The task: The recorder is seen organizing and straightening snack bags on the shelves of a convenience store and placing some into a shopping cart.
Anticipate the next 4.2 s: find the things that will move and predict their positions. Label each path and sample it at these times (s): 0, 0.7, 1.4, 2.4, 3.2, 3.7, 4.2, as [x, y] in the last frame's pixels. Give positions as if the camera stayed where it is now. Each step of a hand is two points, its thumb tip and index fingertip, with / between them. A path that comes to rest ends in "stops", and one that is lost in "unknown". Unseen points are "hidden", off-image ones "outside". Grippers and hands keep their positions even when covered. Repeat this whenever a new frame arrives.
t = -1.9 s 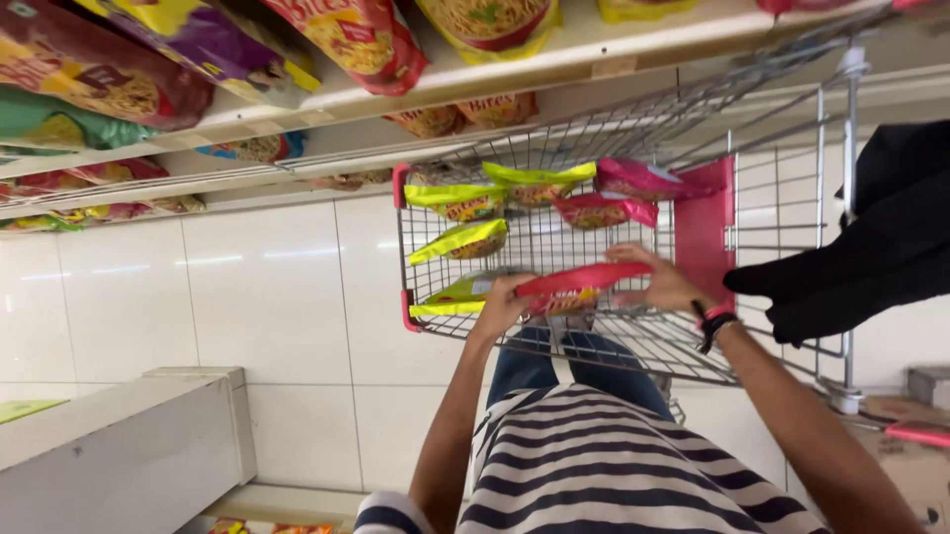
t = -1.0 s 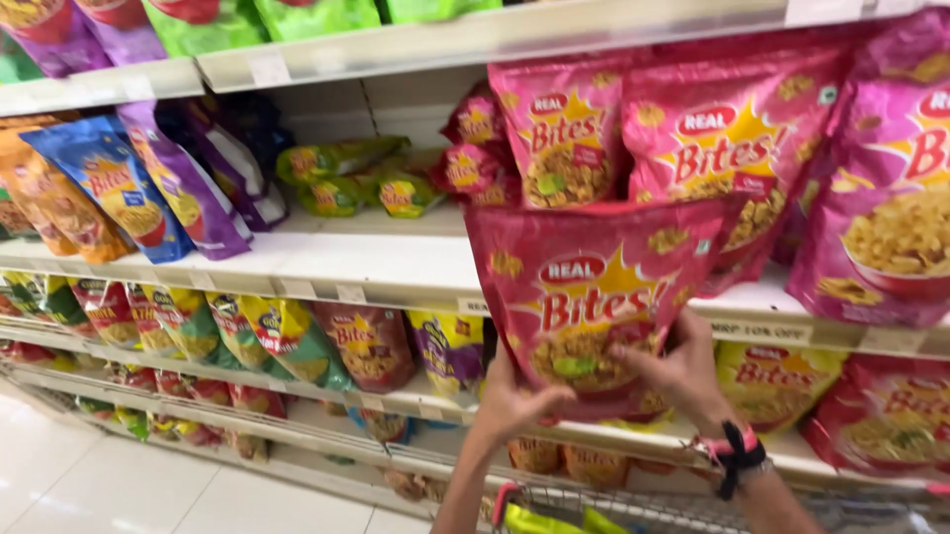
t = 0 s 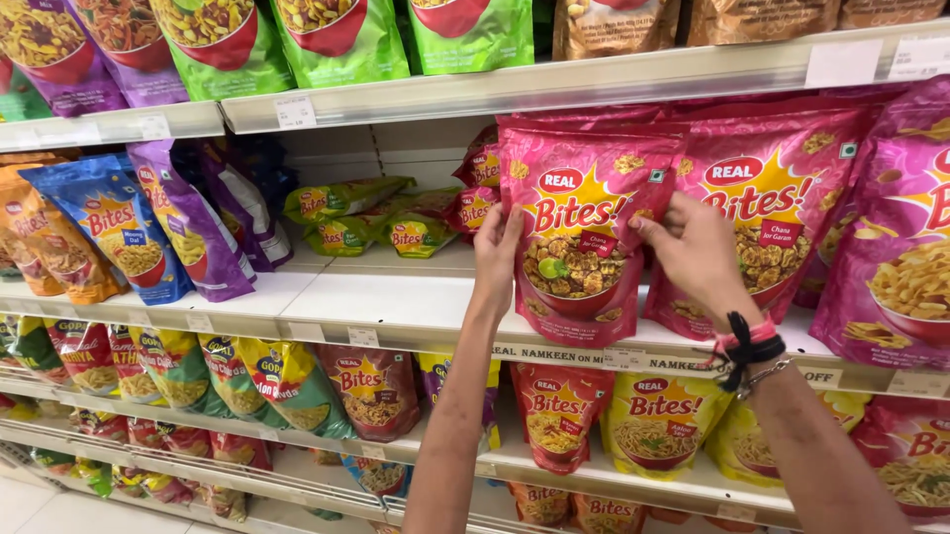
pink Bites Chana Jor Garam bag: [582, 231] [578, 223] [580, 221] [579, 223] [580, 211] stops
left hand: [523, 210]/[528, 206] [502, 193]/[513, 185] [500, 172]/[518, 169] [513, 237]/[522, 234] [515, 252]/[519, 256] [517, 265]/[520, 261] [511, 269]/[512, 270]
right hand: [636, 224]/[635, 211] [630, 225]/[658, 211] [641, 168]/[665, 156] [646, 220]/[660, 198] [650, 221]/[665, 204] [640, 241]/[653, 218] [641, 241]/[650, 223]

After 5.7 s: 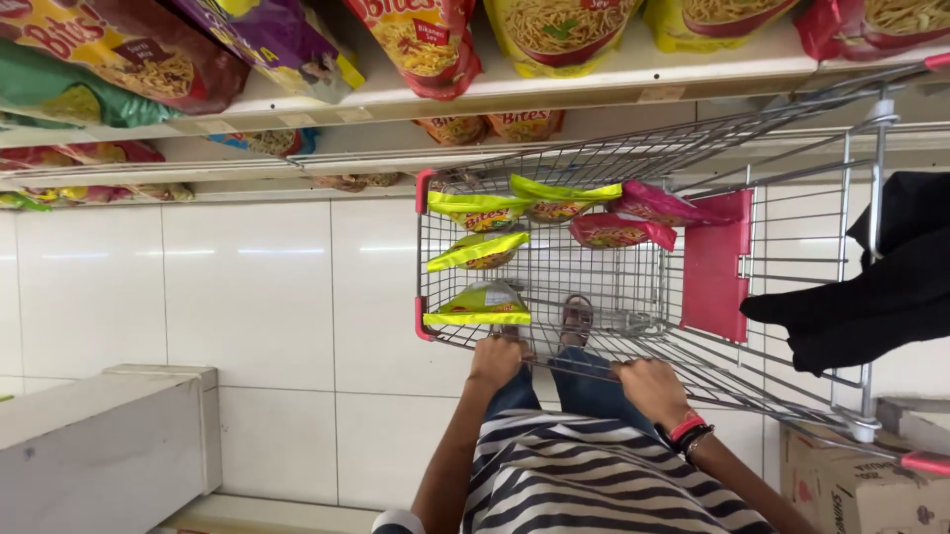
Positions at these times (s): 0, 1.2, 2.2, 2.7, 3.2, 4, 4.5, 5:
pink Bites Chana Jor Garam bag: [620, 231] [620, 231] [497, 242] [478, 284] [471, 247] [394, 177] outside outside
wire shopping cart with red trim: [638, 270] [483, 264] outside stops
left hand: [522, 351]/[513, 359] [400, 347]/[395, 340] [444, 244]/[452, 238] [451, 292]/[434, 245] [445, 280]/[451, 268] [294, 248]/[271, 174] outside outside
right hand: [630, 375]/[617, 368] [475, 370]/[460, 354] [525, 255]/[522, 239] [488, 275]/[487, 271] [473, 244]/[489, 216] [410, 262]/[442, 181] outside outside

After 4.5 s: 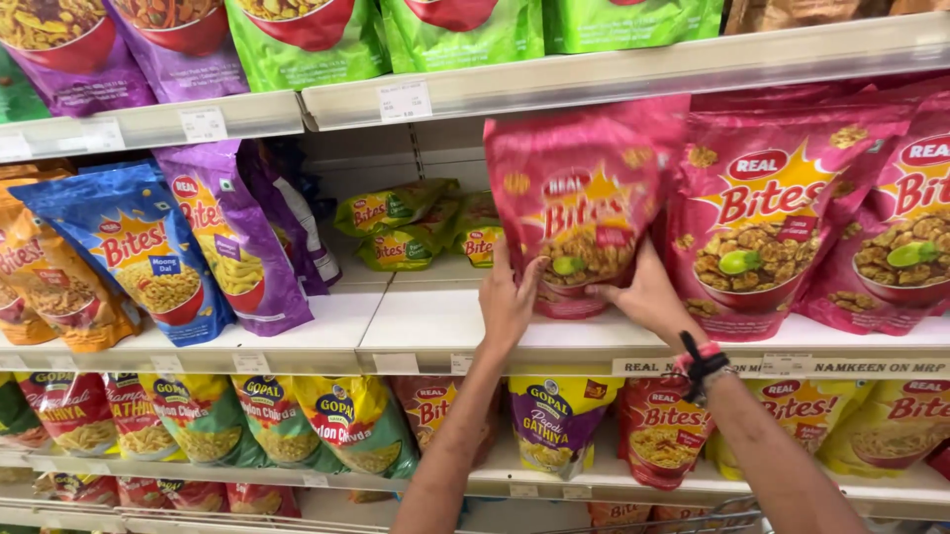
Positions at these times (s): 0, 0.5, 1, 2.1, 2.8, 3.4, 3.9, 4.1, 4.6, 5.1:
pink Bites Chana Jor Garam bag: [769, 220] [769, 220] [769, 220] [769, 220] [769, 220] [769, 220] [769, 220] [769, 220] [769, 220] [738, 184]
pink Bites Chana Jor Garam bag: [582, 211] [570, 198] [572, 198] [574, 201] [567, 206] [570, 189] [569, 201] [572, 194] [565, 173] [565, 173]
left hand: [537, 255]/[515, 245] [537, 233]/[517, 215] [530, 235]/[513, 216] [519, 131]/[525, 130] [503, 134]/[507, 137] [503, 184]/[517, 192] [518, 218]/[520, 220] [520, 220]/[518, 216] [556, 246]/[523, 230] [684, 272]/[640, 228]
right hand: [585, 292]/[613, 225] [582, 254]/[615, 212] [634, 220]/[622, 222] [646, 170]/[632, 164] [630, 129]/[634, 135] [644, 198]/[641, 202] [628, 233]/[621, 231] [629, 230]/[622, 225] [605, 277]/[622, 255] [753, 256]/[810, 226]

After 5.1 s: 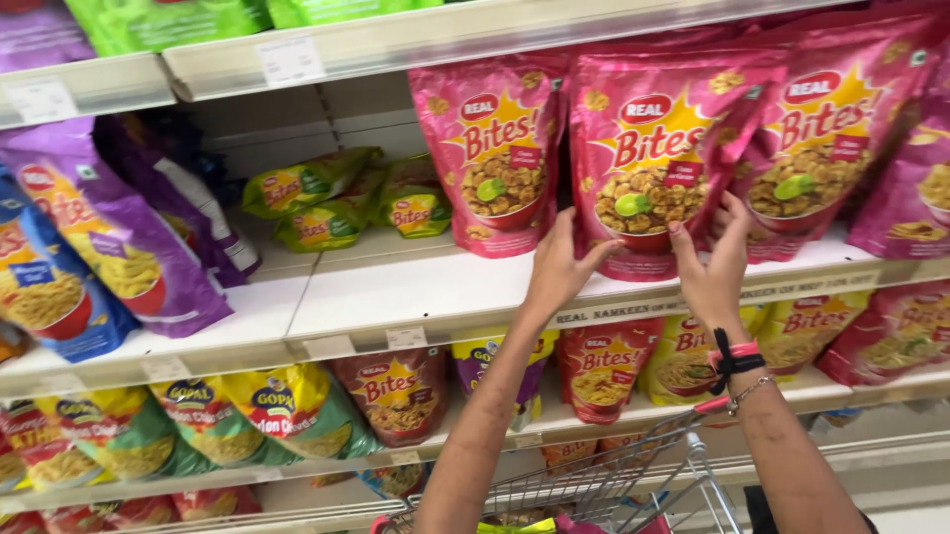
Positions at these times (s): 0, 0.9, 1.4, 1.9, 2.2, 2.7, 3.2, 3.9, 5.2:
pink Bites Chana Jor Garam bag: [658, 160] hidden hidden hidden hidden hidden [661, 190] stops
magenta Bites Bhel Mix bag: hidden [589, 476] [589, 476] [578, 510] outside [567, 501] [542, 437] [507, 228] [474, 202]
left hand: [618, 244]/[576, 205] [572, 487]/[548, 447] outside outside outside/[545, 529] outside/[547, 522] [522, 518]/[492, 465] [484, 283]/[464, 263] [464, 252]/[432, 221]
right hand: [677, 224]/[723, 193] [634, 449]/[634, 436] [622, 510]/[632, 464] [609, 532]/[605, 517] outside [643, 531]/[627, 468] [588, 530]/[598, 438] [536, 283]/[556, 217] [516, 258]/[529, 214]

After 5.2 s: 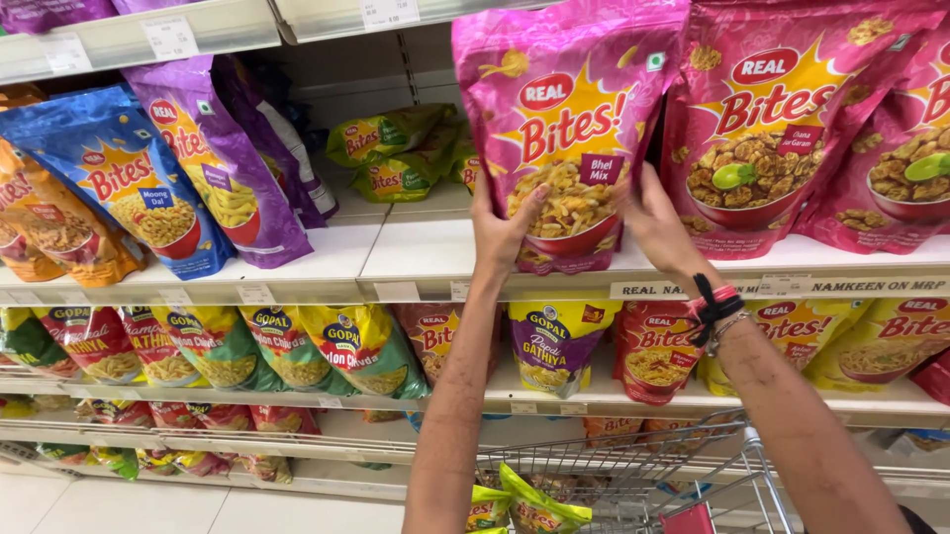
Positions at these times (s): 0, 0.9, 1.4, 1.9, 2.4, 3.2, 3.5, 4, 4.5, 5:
pink Bites Chana Jor Garam bag: hidden [592, 129] [594, 131] [590, 148] [587, 148] [596, 145] [597, 145] [595, 148] [590, 138] [595, 140]
magenta Bites Bhel Mix bag: [564, 136] [456, 138] hidden hidden hidden hidden hidden hidden hidden hidden
left hand: [544, 192]/[512, 156] [472, 167]/[418, 159] [543, 146]/[552, 136] [496, 178]/[520, 162] [544, 183]/[542, 174] [519, 59]/[537, 68] [517, 59]/[538, 71] [514, 49]/[533, 47] [512, 152]/[518, 139] [518, 185]/[523, 178]
right hand: [597, 203]/[614, 157] [591, 178]/[607, 149] [602, 179]/[622, 146] [661, 151]/[641, 141] [663, 150]/[666, 155] [690, 18]/[710, 19] [702, 14]/[717, 20] [696, 35]/[730, 25] [668, 150]/[692, 122] [670, 179]/[693, 166]

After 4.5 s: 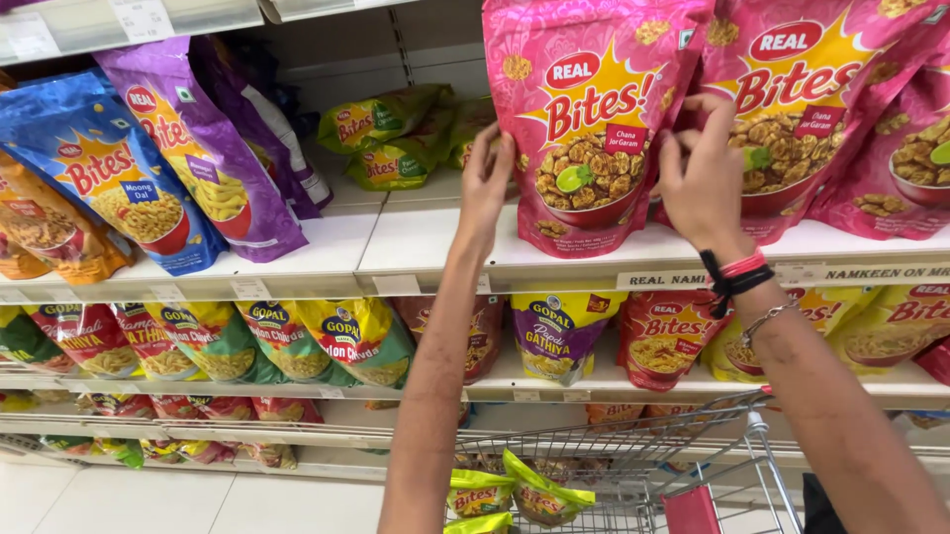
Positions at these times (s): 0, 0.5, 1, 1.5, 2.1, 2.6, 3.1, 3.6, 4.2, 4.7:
pink Bites Chana Jor Garam bag: [588, 122] [593, 124] [611, 129] [614, 131] hidden hidden hidden hidden [688, 151] [688, 151]
lime green Bites Papad Chavana bag: hidden hidden hidden hidden outside outside [479, 529] [474, 496] [487, 443] [443, 182]
left hand: [507, 138]/[514, 125] [514, 173]/[519, 165] [533, 204]/[532, 199] [540, 231]/[535, 220] [508, 473]/[491, 450] outside/[469, 523] [459, 532]/[466, 520] [440, 449]/[444, 439] outside/[452, 456] [414, 194]/[400, 165]
right hand: [668, 134]/[693, 105] [669, 164]/[693, 151] [671, 196]/[700, 188] [673, 227]/[700, 199] [610, 483]/[619, 457] outside outside outside/[514, 491] [533, 503]/[553, 442] [474, 187]/[532, 138]

